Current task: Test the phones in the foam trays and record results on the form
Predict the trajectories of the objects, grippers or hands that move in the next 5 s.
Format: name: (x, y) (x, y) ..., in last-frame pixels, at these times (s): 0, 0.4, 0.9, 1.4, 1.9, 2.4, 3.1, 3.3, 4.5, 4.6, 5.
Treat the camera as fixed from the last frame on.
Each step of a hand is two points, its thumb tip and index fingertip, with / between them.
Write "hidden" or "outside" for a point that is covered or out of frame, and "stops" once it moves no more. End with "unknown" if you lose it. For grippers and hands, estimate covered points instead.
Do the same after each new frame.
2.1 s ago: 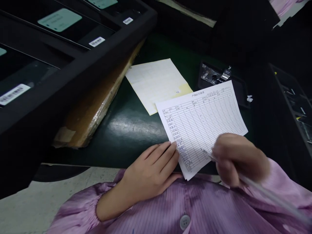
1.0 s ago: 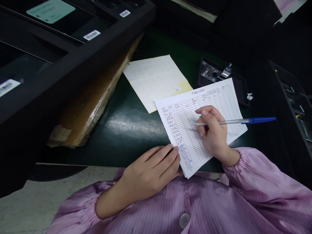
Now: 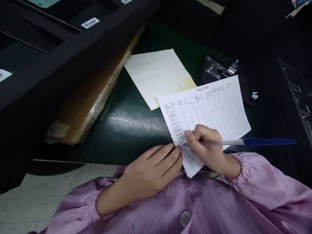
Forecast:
blue-capped ballpoint pen: (239, 142) (239, 142) (246, 139) (264, 142) outside (265, 122) (240, 141) (239, 142) (238, 139) (238, 141) (240, 144)
left hand: (182, 169)/(184, 156) (182, 168)/(184, 156) (181, 169)/(183, 156) (181, 168)/(183, 157) (176, 164)/(182, 155) (183, 168)/(183, 156) stops
right hand: (185, 134)/(201, 148) (185, 134)/(201, 147) (203, 123)/(203, 142) (247, 111)/(232, 129) outside (223, 102)/(221, 114) (186, 134)/(200, 147) (186, 135)/(200, 148) (186, 132)/(200, 146) (184, 134)/(199, 147) (185, 136)/(201, 148)

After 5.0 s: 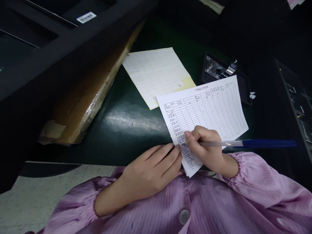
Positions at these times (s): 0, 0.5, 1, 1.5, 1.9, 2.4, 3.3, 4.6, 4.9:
blue-capped ballpoint pen: (239, 144) (239, 131) (239, 137) (239, 143) stops
right hand: (184, 135)/(200, 148) (195, 122)/(204, 139) (186, 128)/(198, 139) (185, 135)/(201, 148) stops

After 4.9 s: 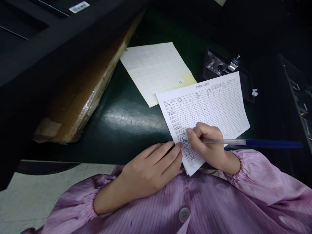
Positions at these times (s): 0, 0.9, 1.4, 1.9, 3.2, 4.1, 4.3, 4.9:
blue-capped ballpoint pen: (242, 142) (243, 138) (244, 138) (243, 138) (243, 140) (244, 138) (243, 137) (242, 125)
left hand: (182, 167)/(183, 154) (181, 167)/(183, 154) (182, 166)/(185, 153) (182, 166)/(185, 153) (180, 166)/(185, 153) (181, 166)/(184, 153) (181, 167)/(185, 153) (178, 170)/(186, 160)
right hand: (186, 133)/(203, 145) (189, 131)/(206, 143) (189, 131)/(206, 142) (189, 131)/(205, 143) (189, 131)/(205, 144) (190, 130)/(206, 143) (190, 130)/(206, 143) (213, 110)/(217, 127)

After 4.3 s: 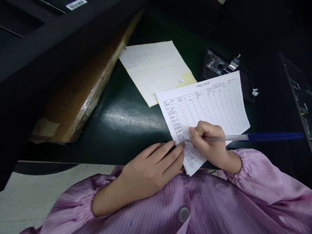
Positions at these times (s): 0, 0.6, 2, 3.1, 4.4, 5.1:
blue-capped ballpoint pen: (244, 137) (243, 124) (211, 194) (236, 178) (246, 172) (247, 171)
white printed record form: (203, 116) (207, 121) (214, 135) (207, 134) (204, 127) (205, 126)
left hand: (181, 167)/(184, 153) (177, 170)/(186, 160) (170, 174)/(178, 165) (168, 168)/(179, 163) (213, 171)/(213, 143) (218, 168)/(217, 141)
right hand: (190, 130)/(206, 143) (213, 110)/(217, 127) (193, 166)/(188, 163) (225, 154)/(224, 149) (231, 152)/(229, 148) (232, 153)/(230, 149)

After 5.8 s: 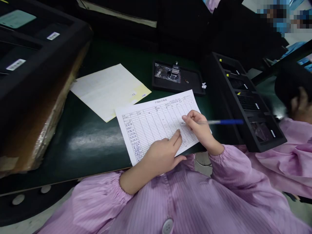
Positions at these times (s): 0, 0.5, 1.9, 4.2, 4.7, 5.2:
blue-capped ballpoint pen: (213, 122) (206, 120) (209, 119) (117, 80) stops
white printed record form: (162, 125) (162, 125) (160, 127) (129, 77) stops
black foam tray with three phones: (22, 49) (22, 49) (22, 49) hidden (121, 165) (153, 149)
left hand: (184, 158)/(179, 137) (184, 159)/(179, 138) (96, 148)/(102, 128) unknown
right hand: (183, 117)/(188, 122) (181, 118)/(190, 127) (200, 111)/(198, 105) (166, 154)/(158, 144) (243, 132)/(220, 123) (214, 130)/(213, 117)

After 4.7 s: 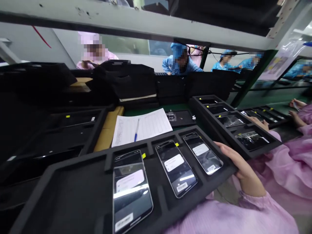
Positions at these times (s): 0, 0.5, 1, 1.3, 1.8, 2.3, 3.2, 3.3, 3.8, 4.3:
black foam tray with three phones: (144, 175) (161, 167) (164, 161) stops
right hand: (222, 142)/(210, 140) (206, 147)/(205, 137) (188, 162)/(180, 151) (197, 164)/(190, 155) (192, 163)/(188, 156) (207, 157)/(202, 152) (206, 152)/(203, 146) (203, 154)/(199, 148) (204, 168)/(196, 166) (195, 173)/(187, 165)

